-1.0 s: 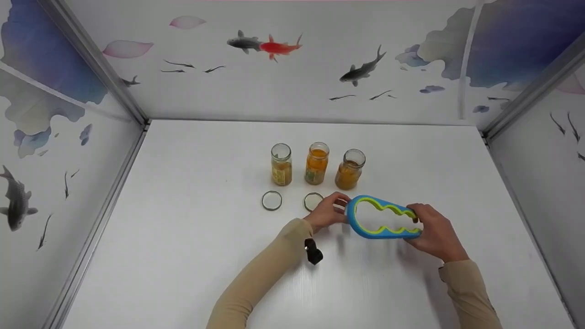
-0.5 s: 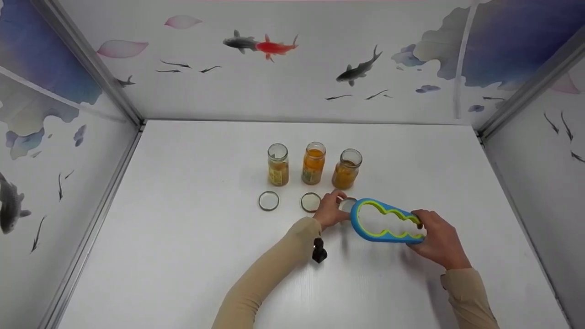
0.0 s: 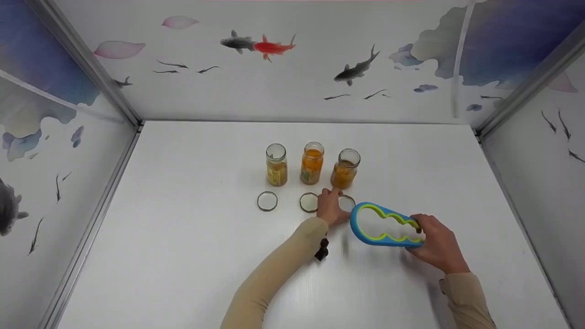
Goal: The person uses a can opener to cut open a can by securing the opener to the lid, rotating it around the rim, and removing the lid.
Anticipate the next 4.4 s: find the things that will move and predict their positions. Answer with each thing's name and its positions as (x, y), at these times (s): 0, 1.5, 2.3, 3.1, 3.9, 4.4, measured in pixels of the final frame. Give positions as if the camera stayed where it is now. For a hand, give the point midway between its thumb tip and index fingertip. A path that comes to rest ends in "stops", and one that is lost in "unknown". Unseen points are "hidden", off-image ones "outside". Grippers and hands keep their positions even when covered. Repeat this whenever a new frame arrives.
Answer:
blue and green jar opener: (388, 226) (394, 219) (400, 221) (396, 227) (392, 227) (391, 228)
left hand: (352, 205) (350, 204) (330, 189) (310, 203) (305, 210) unknown
right hand: (409, 233) (420, 235) (424, 240) (421, 250) (417, 250) unknown

